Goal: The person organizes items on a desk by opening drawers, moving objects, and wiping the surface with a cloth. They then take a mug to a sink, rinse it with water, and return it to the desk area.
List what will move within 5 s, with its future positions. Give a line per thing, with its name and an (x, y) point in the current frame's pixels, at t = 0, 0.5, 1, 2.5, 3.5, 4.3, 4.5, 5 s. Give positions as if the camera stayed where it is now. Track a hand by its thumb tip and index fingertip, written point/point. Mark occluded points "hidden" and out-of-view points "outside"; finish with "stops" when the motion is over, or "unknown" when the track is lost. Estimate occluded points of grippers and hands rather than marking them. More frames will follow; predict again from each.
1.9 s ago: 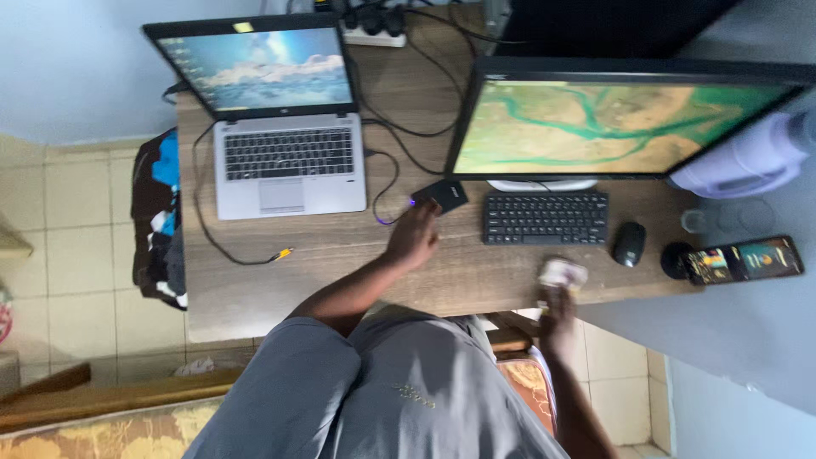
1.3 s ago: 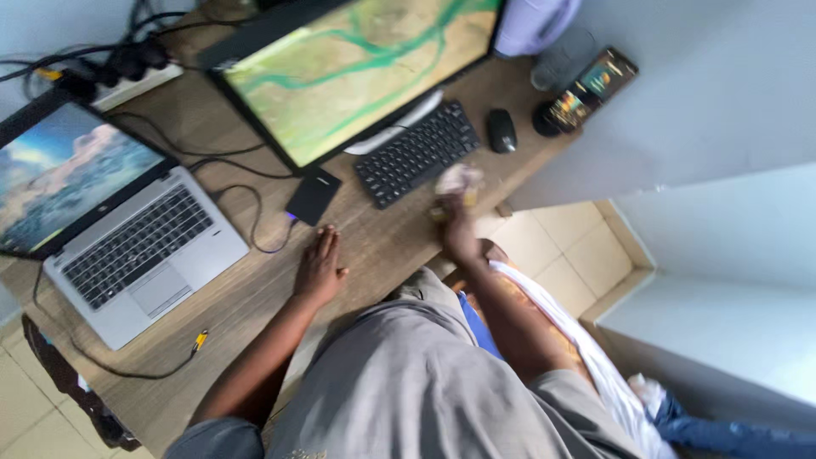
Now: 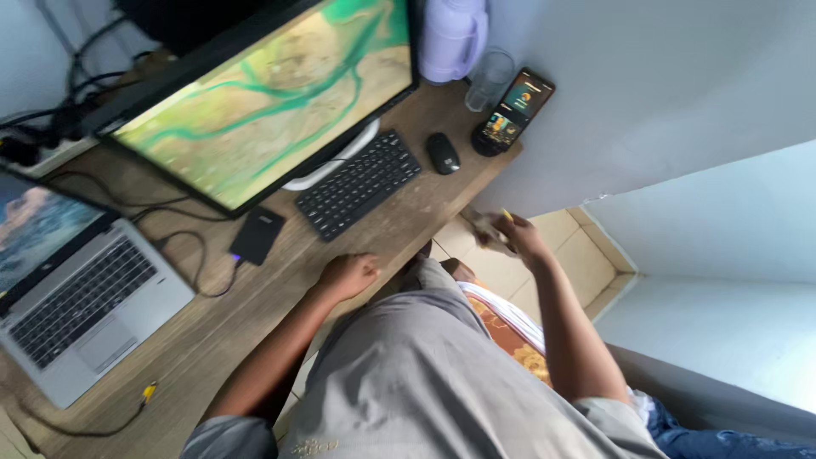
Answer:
patterned purple and yellow cloth: (492, 229) (429, 211) (435, 214) (781, 310) outside outside stops
white mug with black tree pattern: hidden hidden hidden outside outside outside outside (809, 210)
left hand: (378, 273)/(376, 257) (434, 195)/(421, 200) (437, 207)/(423, 208) outside/(812, 155) outside outside (802, 209)/outside (767, 245)/(734, 194)
right hand: (499, 216)/(491, 218) (438, 198)/(431, 190) (441, 207)/(436, 201) outside outside outside outside (784, 244)/(738, 232)

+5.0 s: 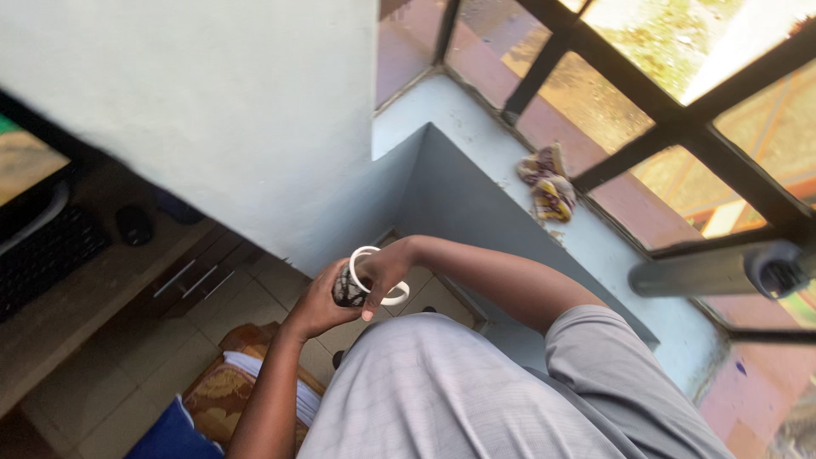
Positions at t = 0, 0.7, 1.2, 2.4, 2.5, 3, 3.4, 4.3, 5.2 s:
white mug with black tree pattern: (361, 278) (413, 256) (437, 239) (454, 128) (454, 130) (453, 153) (408, 223) (412, 246) (416, 246)
bunch of red, blue and black pens: hidden hidden (456, 222) (481, 106) (480, 110) (477, 126) stops
bunch of green and blue pens and pencils: hidden hidden hidden (456, 113) (457, 113) (454, 141) (447, 175) (430, 249) (438, 236)
left hand: (368, 313)/(352, 260) (414, 292)/(403, 239) (437, 274)/(424, 221) (460, 159)/(431, 127) (462, 157)/(434, 127) (449, 188)/(426, 145) (414, 253)/(391, 208) (414, 276)/(394, 231) (418, 274)/(399, 235)
right hand: (367, 314)/(359, 298) (420, 266)/(407, 265) (467, 219)/(446, 224) (486, 143)/(484, 123) (486, 146)/(483, 122) (484, 147)/(485, 114) (418, 233)/(410, 230) (429, 276)/(408, 265) (443, 250)/(413, 250)

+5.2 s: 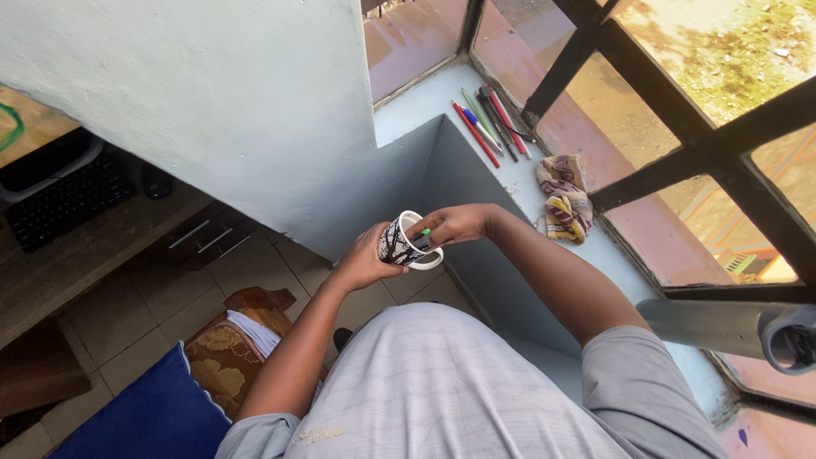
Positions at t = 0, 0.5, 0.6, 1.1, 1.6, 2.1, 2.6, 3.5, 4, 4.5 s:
white mug with black tree pattern: (402, 242) (395, 232) (396, 230) (397, 231) (382, 228) (372, 242) (359, 244) (374, 211) (402, 224) (376, 222)
bunch of green and blue pens and pencils: (421, 236) (425, 219) (429, 216) (425, 223) (462, 92) (430, 81) (429, 93) (417, 97) stops
left hand: (404, 271)/(393, 227) (402, 262)/(381, 214) (401, 260)/(381, 217) (401, 262)/(381, 220) (390, 258)/(364, 213) (376, 274)/(354, 223) (359, 276)/(344, 224) (368, 242)/(353, 183) (393, 255)/(400, 197) (365, 254)/(375, 190)
right hand: (429, 251)/(401, 245) (428, 233)/(407, 226) (433, 228)/(414, 224) (421, 238)/(406, 232) (479, 97)/(475, 93) (405, 80)/(433, 68) (392, 88)/(431, 69) (443, 169)/(419, 167) (417, 209)/(406, 205) (408, 208)/(400, 211)

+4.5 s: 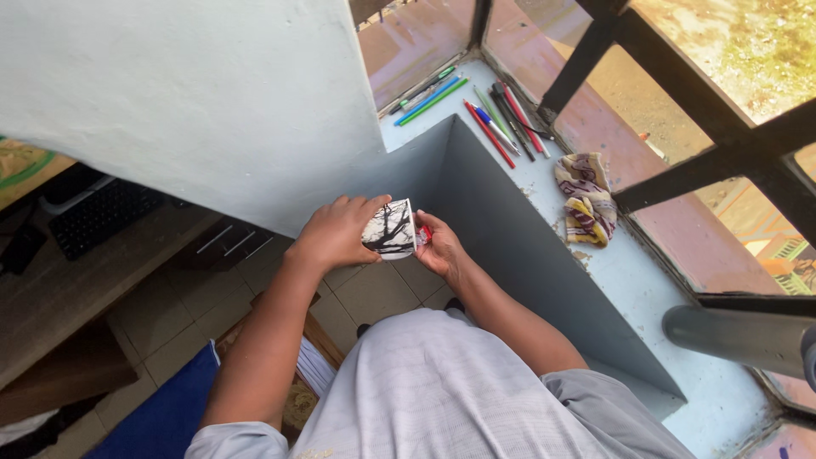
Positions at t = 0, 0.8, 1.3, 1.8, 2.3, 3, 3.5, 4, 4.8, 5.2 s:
white mug with black tree pattern: (385, 229) (326, 267) (330, 262) (337, 257) (371, 242) (266, 298) (136, 373) (124, 315) (72, 246) outside
small red pencil sharpener: (425, 235) (471, 143) (485, 65) (474, 70) (474, 70) (474, 70) (474, 70) (474, 70) hidden hidden
left hand: (374, 262)/(383, 197) (341, 272)/(300, 233) (342, 279)/(303, 229) (350, 272)/(319, 220) (383, 256)/(350, 211) (226, 318)/(277, 257) (100, 406)/(130, 346) (114, 333)/(133, 293) (25, 256)/(64, 236) outside
right hand: (421, 211)/(412, 214) (478, 124)/(467, 120) (505, 56)/(501, 52) (518, 186)/(521, 166) (573, 224)/(601, 200) (349, 275)/(345, 274) (240, 323)/(239, 320) (127, 294)/(147, 310) (78, 239)/(93, 254) (6, 249)/(24, 254)

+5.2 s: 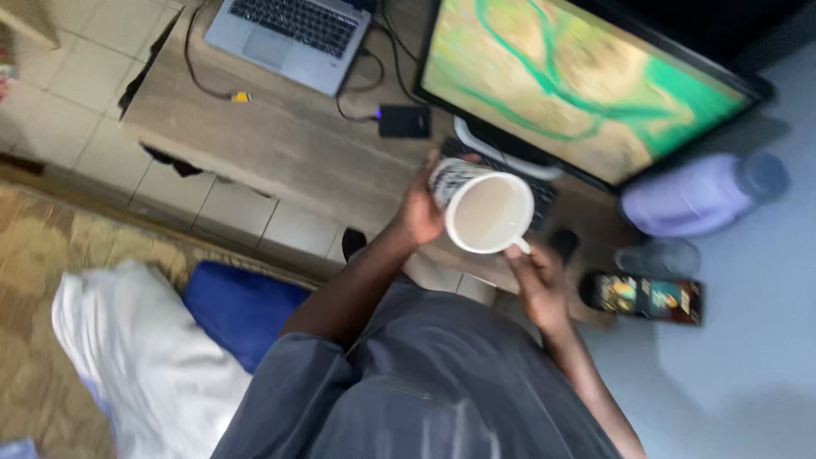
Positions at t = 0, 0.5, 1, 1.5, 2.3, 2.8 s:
white mug with black tree pattern: (482, 205) (253, 82) (155, 73) (18, 76) outside outside
left hand: (433, 153)/(475, 161) (209, 44)/(246, 43) (98, 77)/(119, 67) outside outside outside
right hand: (510, 248)/(498, 247) (339, 119)/(345, 101) (270, 112)/(267, 114) (101, 42)/(99, 47) outside outside

